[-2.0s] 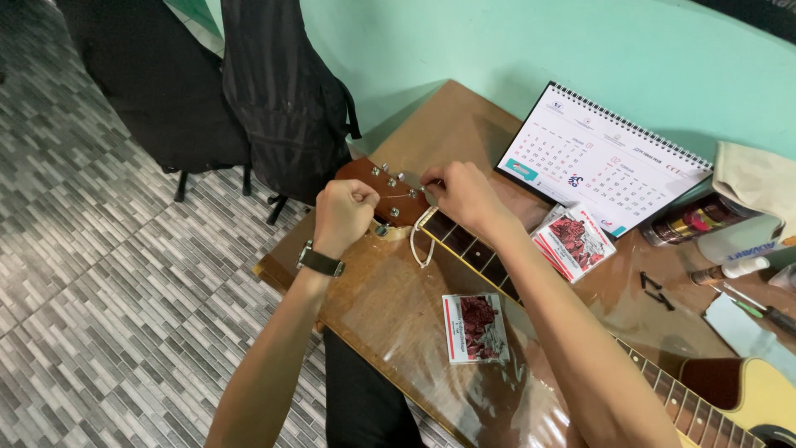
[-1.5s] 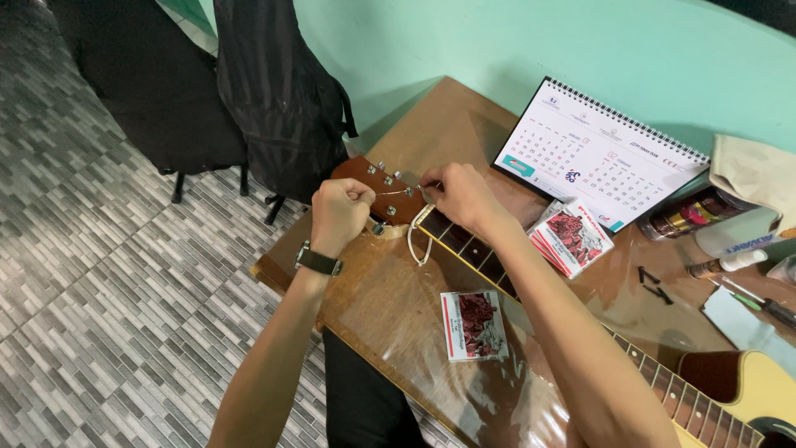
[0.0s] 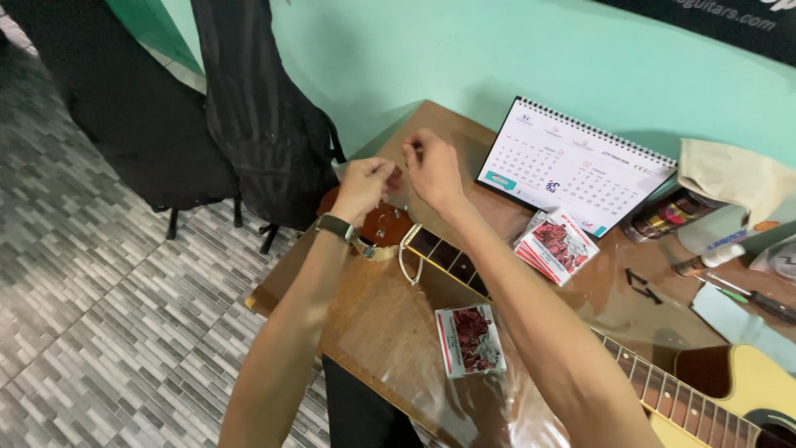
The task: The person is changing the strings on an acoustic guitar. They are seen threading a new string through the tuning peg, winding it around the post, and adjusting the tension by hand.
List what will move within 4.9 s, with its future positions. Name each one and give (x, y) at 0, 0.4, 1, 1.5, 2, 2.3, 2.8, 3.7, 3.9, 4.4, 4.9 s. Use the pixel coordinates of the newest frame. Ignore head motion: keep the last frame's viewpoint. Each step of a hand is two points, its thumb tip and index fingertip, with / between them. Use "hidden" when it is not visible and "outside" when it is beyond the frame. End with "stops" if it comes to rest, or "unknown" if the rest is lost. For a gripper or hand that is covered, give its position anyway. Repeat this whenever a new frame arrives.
thin metal guitar string: (400, 172) (399, 191) (395, 211) (395, 198) (406, 210) (404, 200) (397, 212) (396, 208) (396, 211) (394, 210) (381, 201)
left hand: (395, 164)/(400, 166) (403, 167)/(410, 176) (392, 210)/(394, 205) (380, 161)/(382, 166) (394, 148)/(398, 156) (418, 163)/(418, 161) (396, 210)/(400, 206) (389, 184)/(386, 187) (376, 186)/(370, 193) (369, 182)/(364, 188) (360, 187)/(357, 190)
right hand: (407, 145)/(406, 148) (377, 230)/(389, 223) (400, 233)/(403, 226) (404, 231)/(406, 226) (410, 220)/(408, 219) (404, 224)/(401, 218) (398, 229)/(398, 225) (418, 230)/(407, 228) (432, 238)/(422, 233) (435, 238)/(427, 232) (424, 204)/(414, 193)

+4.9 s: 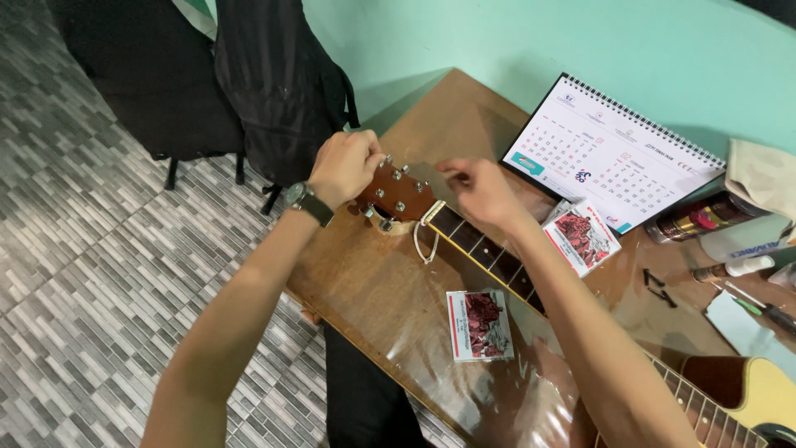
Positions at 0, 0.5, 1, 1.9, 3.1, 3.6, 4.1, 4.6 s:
thin metal guitar string: (400, 173) (396, 176) (397, 179) (397, 180) (396, 179) (396, 179) (397, 180) (396, 189)
left hand: (379, 156)/(376, 159) (371, 169)/(368, 171) (370, 174)/(367, 177) (371, 176)/(369, 178) (370, 173)/(370, 175) (370, 175)/(370, 177) (373, 177)/(372, 178) (367, 199)/(369, 199)
right hand: (446, 181)/(436, 168) (418, 180)/(418, 168) (417, 173)/(423, 174) (418, 179)/(421, 175) (434, 195)/(419, 175) (426, 191)/(420, 181) (432, 187)/(421, 184) (422, 181)/(421, 182)

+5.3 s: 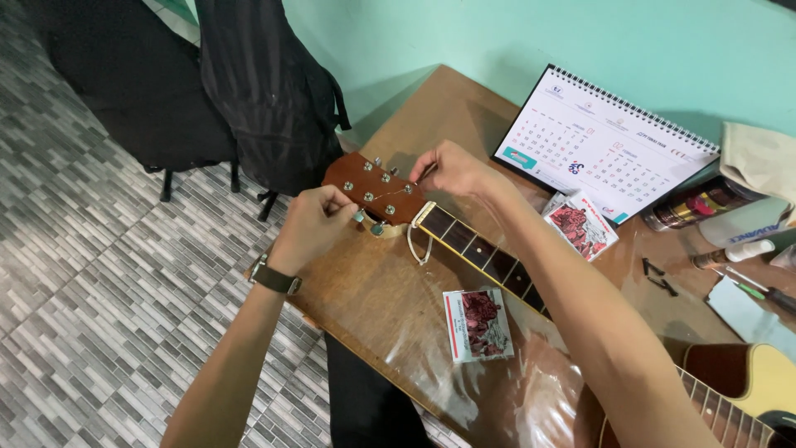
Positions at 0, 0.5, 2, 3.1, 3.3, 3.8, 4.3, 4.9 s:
thin metal guitar string: (383, 195) (381, 194) (380, 190) (381, 197) (381, 197) (372, 176) (395, 179) (423, 175)
left hand: (354, 208)/(355, 209) (348, 205)/(351, 204) (348, 198)/(352, 196) (351, 219)/(352, 217) (353, 217)/(352, 218) (355, 164)/(360, 158) (403, 187)/(396, 187) (402, 187)/(403, 186)
right hand: (419, 190)/(410, 182) (414, 183)/(410, 179) (462, 230)/(463, 229) (411, 176)/(403, 170) (417, 175)/(409, 177) (379, 188)/(375, 189) (393, 168)/(383, 165) (436, 177)/(435, 174)

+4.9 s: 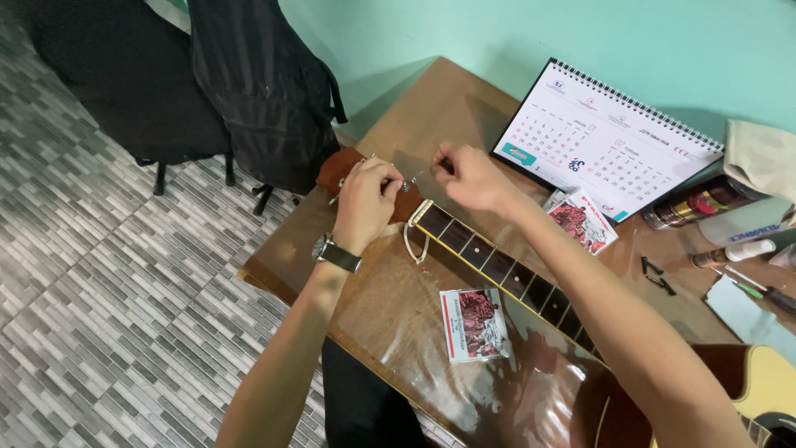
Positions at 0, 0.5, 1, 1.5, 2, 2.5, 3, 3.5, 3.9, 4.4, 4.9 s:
thin metal guitar string: (420, 173) (441, 181) (441, 184) (452, 180) (455, 182) (463, 176) (453, 171) (448, 161) (442, 158) (449, 191) (441, 200)
left hand: (399, 185)/(400, 183) (401, 188)/(405, 182) (399, 187)/(408, 175) (399, 186)/(409, 184) (412, 187)/(417, 177) (453, 178)/(455, 172) (452, 163)/(452, 156) (447, 161)/(449, 156) (445, 130)/(445, 144) (403, 174)/(403, 137) (401, 188)/(408, 182)
right hand: (434, 174)/(433, 172) (476, 199)/(474, 194) (470, 192)/(466, 186) (494, 186)/(487, 178) (499, 184)/(495, 189) (473, 179)/(469, 178) (454, 180)/(451, 172) (449, 165)/(451, 156) (448, 170)/(449, 166) (465, 191)/(455, 185) (479, 201)/(478, 200)

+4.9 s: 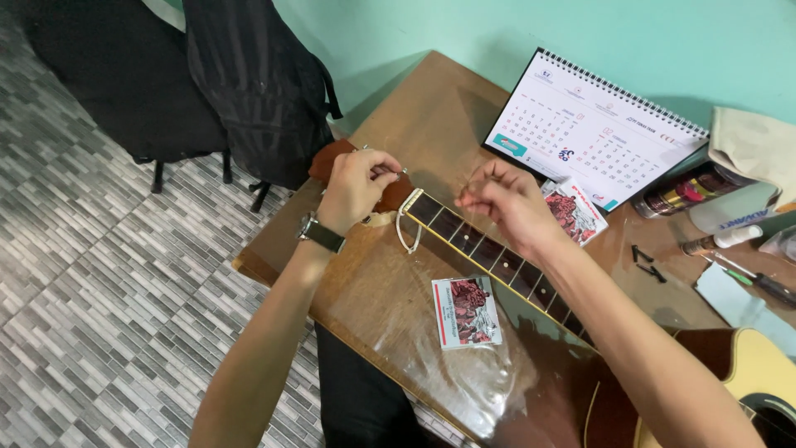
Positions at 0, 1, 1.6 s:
thin metal guitar string: (433, 187) (409, 152) (408, 161)
left hand: (394, 177)/(401, 170) (393, 154)/(391, 143) (398, 175)/(397, 172)
right hand: (469, 186)/(468, 186) (424, 132)/(423, 133) (424, 156)/(414, 156)

